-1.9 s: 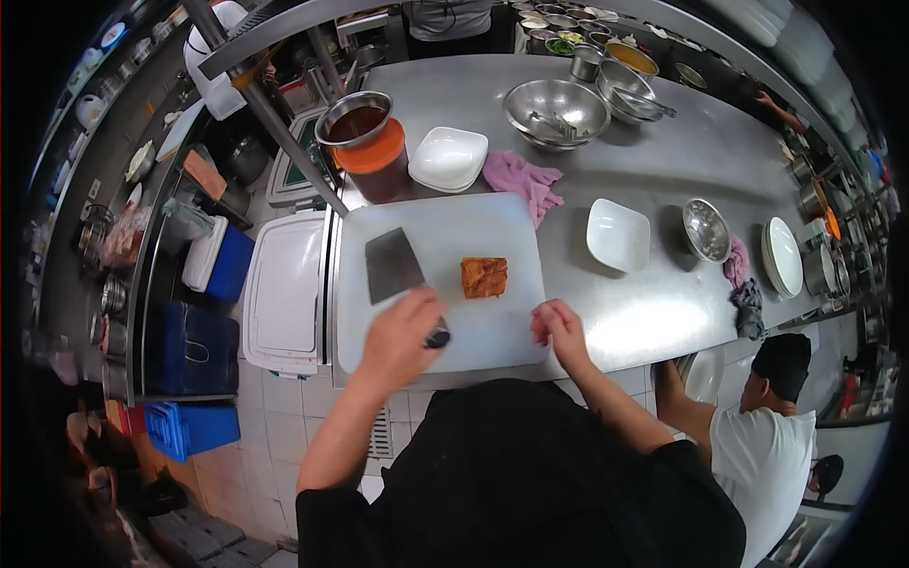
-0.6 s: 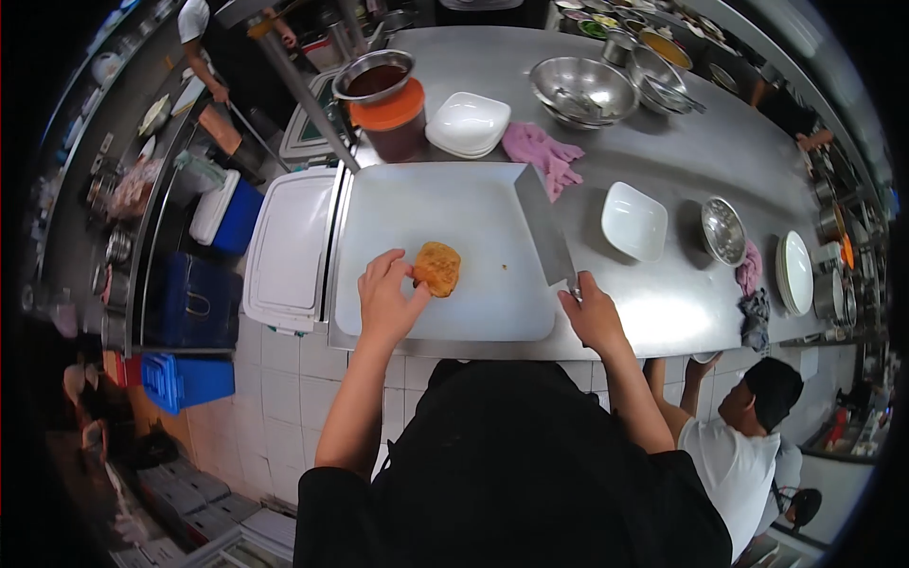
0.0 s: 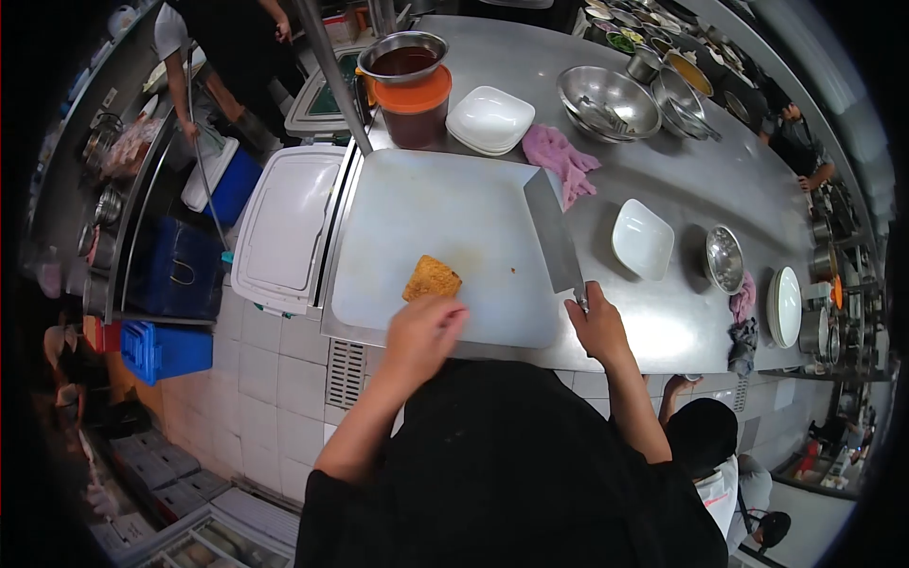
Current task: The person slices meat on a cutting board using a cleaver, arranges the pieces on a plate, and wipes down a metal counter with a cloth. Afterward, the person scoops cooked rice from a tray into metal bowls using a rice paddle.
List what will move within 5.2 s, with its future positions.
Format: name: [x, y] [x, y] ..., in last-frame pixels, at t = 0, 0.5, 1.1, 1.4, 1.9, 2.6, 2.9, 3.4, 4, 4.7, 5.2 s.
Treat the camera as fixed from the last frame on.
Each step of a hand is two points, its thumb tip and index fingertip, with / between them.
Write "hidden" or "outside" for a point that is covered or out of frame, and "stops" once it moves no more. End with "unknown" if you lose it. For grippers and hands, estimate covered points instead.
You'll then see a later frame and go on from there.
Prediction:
steel cleaver: [557, 239] [559, 240] [545, 235] [550, 233] [553, 231] [554, 233] [551, 233] [560, 239] [566, 243] [509, 250] [467, 274]
roast pork belly piece: [432, 281] [432, 281] [432, 281] [432, 281] [432, 281] [432, 281] [432, 281] [432, 281] [437, 282] [458, 265] [457, 270]
white trash bin lid: [288, 224] [288, 224] [276, 223] [286, 223] [248, 171] [225, 203] stops
left hand: [462, 311]/[456, 303] [509, 274]/[513, 269] [292, 253]/[283, 244] [320, 228]/[311, 213] [229, 194]/[221, 189] [256, 288]/[272, 302] [274, 280]/[281, 311] [327, 301]/[328, 299] [434, 310]/[402, 269] [441, 259]/[440, 243] [441, 261]/[441, 239]
right hand: [571, 300]/[586, 289] [571, 301]/[585, 293] [560, 298]/[575, 291] [561, 297]/[574, 290] [565, 297]/[576, 292] [564, 297]/[575, 295] [561, 297]/[575, 294] [573, 288]/[586, 296] [584, 293]/[587, 282] [533, 313]/[551, 323] [495, 338]/[521, 343]

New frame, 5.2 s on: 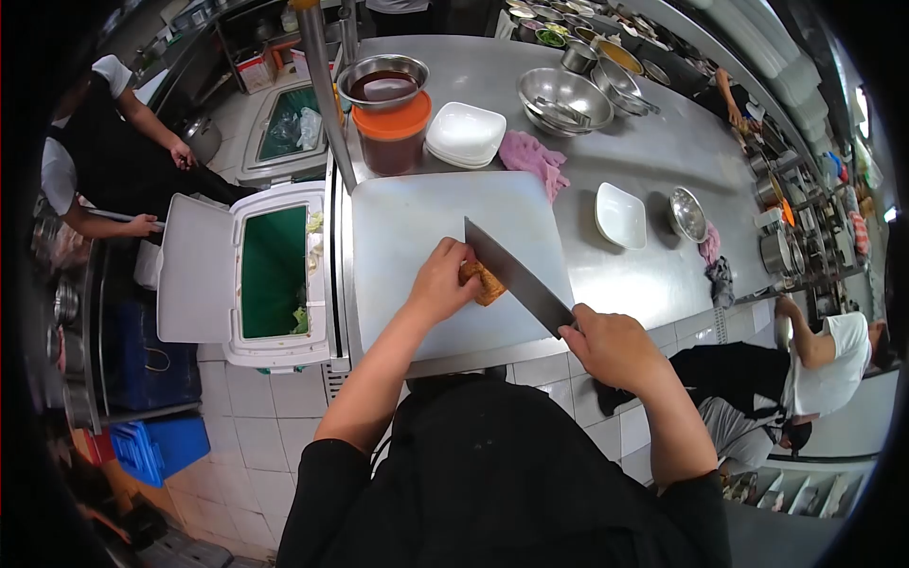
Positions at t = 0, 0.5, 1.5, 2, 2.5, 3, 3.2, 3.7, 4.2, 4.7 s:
steel cleaver: [521, 281] [481, 252] [489, 273] [472, 247] [519, 282] [511, 279] [483, 256] [463, 235] [476, 257] [469, 255]
left hand: [473, 277]/[467, 256] [475, 281]/[468, 262] [527, 184]/[518, 149] [461, 265]/[456, 253] [473, 283]/[465, 267] [473, 282]/[466, 266] [472, 282]/[466, 266] [475, 267]/[464, 263] stops
right hand: [566, 328]/[585, 326] [519, 272]/[531, 282] [506, 293]/[513, 296] [507, 285]/[514, 291] [559, 323]/[567, 330] [556, 317]/[571, 323] [522, 285]/[533, 292] [497, 261]/[508, 276] [515, 293]/[525, 302] [499, 296]/[509, 301]

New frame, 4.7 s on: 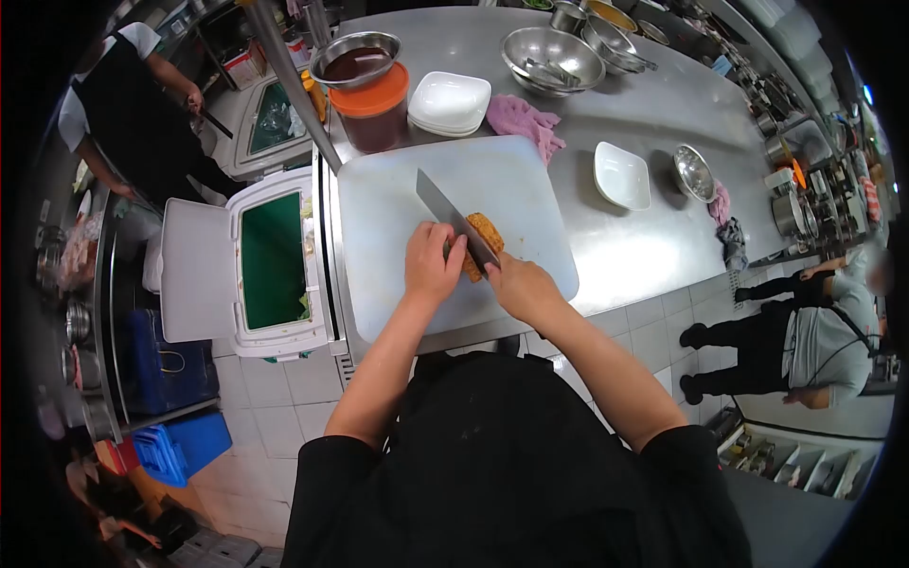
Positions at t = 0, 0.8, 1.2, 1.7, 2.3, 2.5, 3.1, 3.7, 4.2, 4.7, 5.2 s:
steel cleaver: [457, 222] [443, 176] [458, 231] [485, 256] [486, 237] [500, 249] [534, 248] [560, 250] [530, 222] [510, 217] [468, 202]
roast pork belly piece: [477, 248] [463, 261] [460, 268] [473, 284] [482, 281] stops
left hand: [461, 236]/[452, 234] [453, 263]/[443, 244] [448, 261]/[435, 250] [453, 267]/[444, 252] [443, 260]/[435, 254] [441, 258]/[433, 253] [441, 257]/[435, 251] [470, 283]/[477, 264] [483, 236]/[473, 222] stops
right hand: [491, 262]/[504, 267] [485, 247]/[496, 247] [494, 270]/[505, 273] [524, 298]/[535, 302] [530, 294]/[541, 301] [542, 308]/[556, 315] [565, 308]/[574, 313] [589, 308]/[596, 303] [583, 262]/[595, 260] [569, 236]/[579, 236] [520, 226]/[527, 226]

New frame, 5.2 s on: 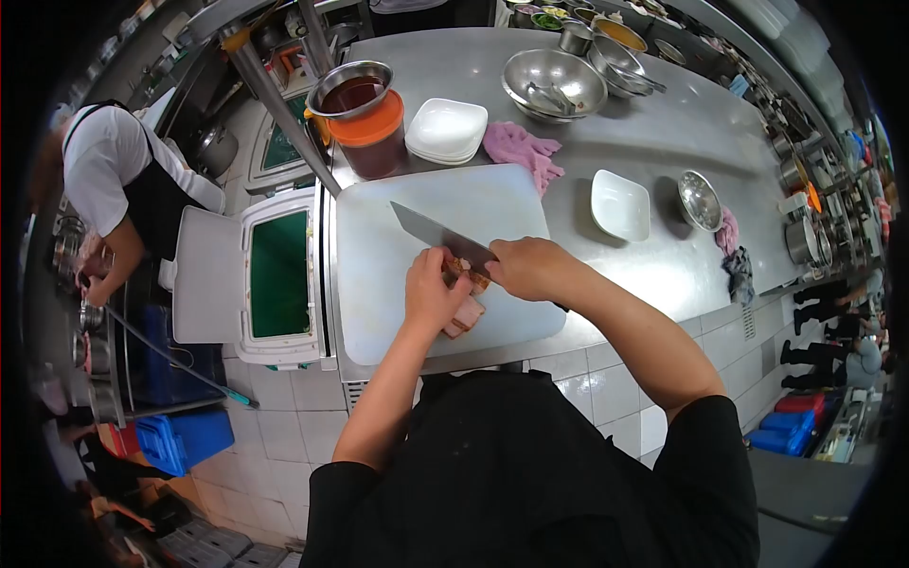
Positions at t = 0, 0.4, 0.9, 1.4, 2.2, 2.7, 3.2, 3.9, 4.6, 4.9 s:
steel cleaver: [445, 237] [448, 241] [452, 239] [450, 242] [434, 237] [528, 210] [555, 236] [489, 217] [481, 226] [500, 193]
pork belly slice: hidden hidden hidden hidden [487, 254] [487, 254] [531, 247] [512, 248] stops
left hand: [463, 273]/[449, 254] [462, 272]/[450, 255] [462, 274]/[451, 258] [458, 276]/[443, 266] [449, 281]/[437, 263] [447, 262]/[435, 250] [526, 260]/[497, 233] [510, 266]/[495, 242] [502, 270]/[484, 256] [504, 272]/[484, 256]
right hand: [493, 263]/[504, 262] [499, 271]/[509, 269] [491, 271]/[504, 274] [490, 271]/[500, 272] [474, 270]/[488, 270] [561, 255]/[570, 261] [583, 278]/[585, 276] [529, 260]/[535, 254] [521, 261]/[527, 254] [542, 238]/[550, 234]

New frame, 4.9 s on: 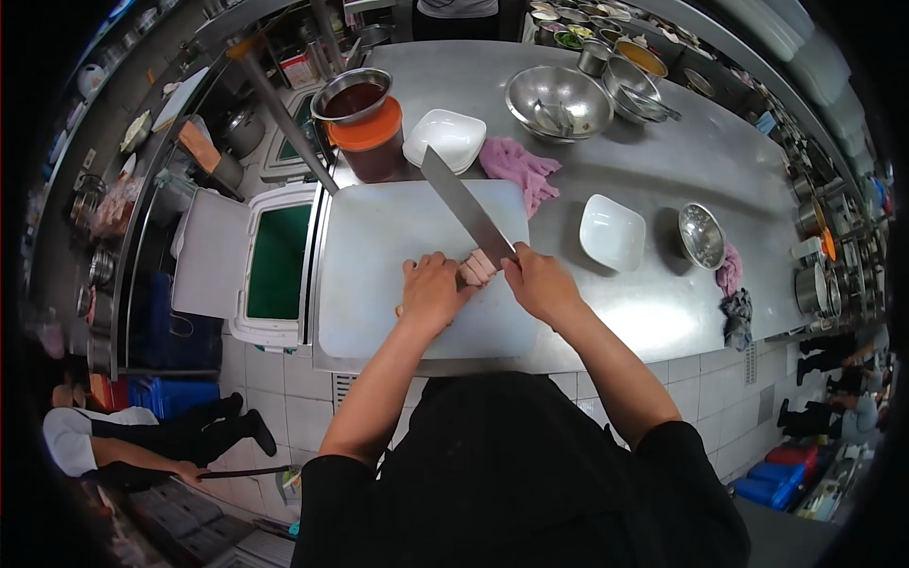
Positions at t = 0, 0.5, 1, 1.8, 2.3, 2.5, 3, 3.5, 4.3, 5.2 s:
steel cleaver: [470, 210] [470, 230] [541, 184] [490, 246] [467, 227] [453, 262] [446, 271] [462, 252] [475, 249] [391, 253]
pork belly slice: [479, 268] [480, 267] [502, 247] [507, 241] stops
pork belly slice: [426, 290] [426, 290] [426, 290] [474, 281] [482, 292] [475, 295] stops
pork belly slice: [418, 307] [418, 307] [418, 307] hidden hidden hidden hidden [421, 308] [420, 274] [411, 286]
left hand: [472, 288]/[455, 270] [471, 286]/[460, 260] [490, 266]/[486, 243] [471, 293]/[459, 274] [472, 300]/[461, 288] [460, 304]/[452, 295] [458, 308]/[451, 295] [422, 311]/[407, 285] [418, 275]/[411, 258] [402, 294]/[396, 291]
right hand: [507, 260]/[518, 256] [506, 275]/[514, 272] [558, 246]/[564, 251] [523, 284]/[532, 283] [515, 287]/[524, 284] [495, 298]/[504, 294] [489, 310]/[500, 307] [503, 294]/[513, 291] [512, 290]/[521, 289] [434, 282]/[444, 276]

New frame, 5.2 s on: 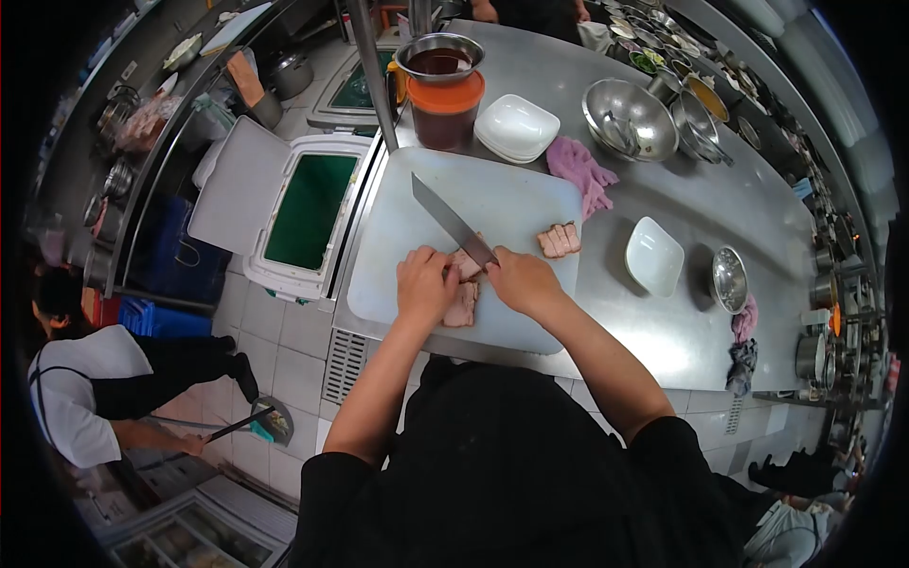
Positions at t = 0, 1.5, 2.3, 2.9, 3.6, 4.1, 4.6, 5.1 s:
steel cleaver: [453, 223] [468, 197] [423, 271] [392, 255] [401, 208] [420, 226] [377, 188] [353, 145]
roast pork belly piece: [460, 305] [437, 284] [429, 289] [426, 291] [434, 284] stops
left hand: [453, 267]/[449, 263] [438, 301]/[430, 288] [435, 308]/[415, 284] [423, 318]/[401, 295] [430, 315]/[408, 287] [382, 269]/[371, 266] [379, 260]/[373, 273] [381, 260]/[373, 270]
right hand: [492, 263]/[501, 259] [507, 249]/[516, 247] [470, 304]/[482, 303] [445, 303]/[460, 300] [452, 268]/[468, 264] [466, 275]/[471, 262] [421, 195]/[398, 195] [343, 200]/[349, 195]

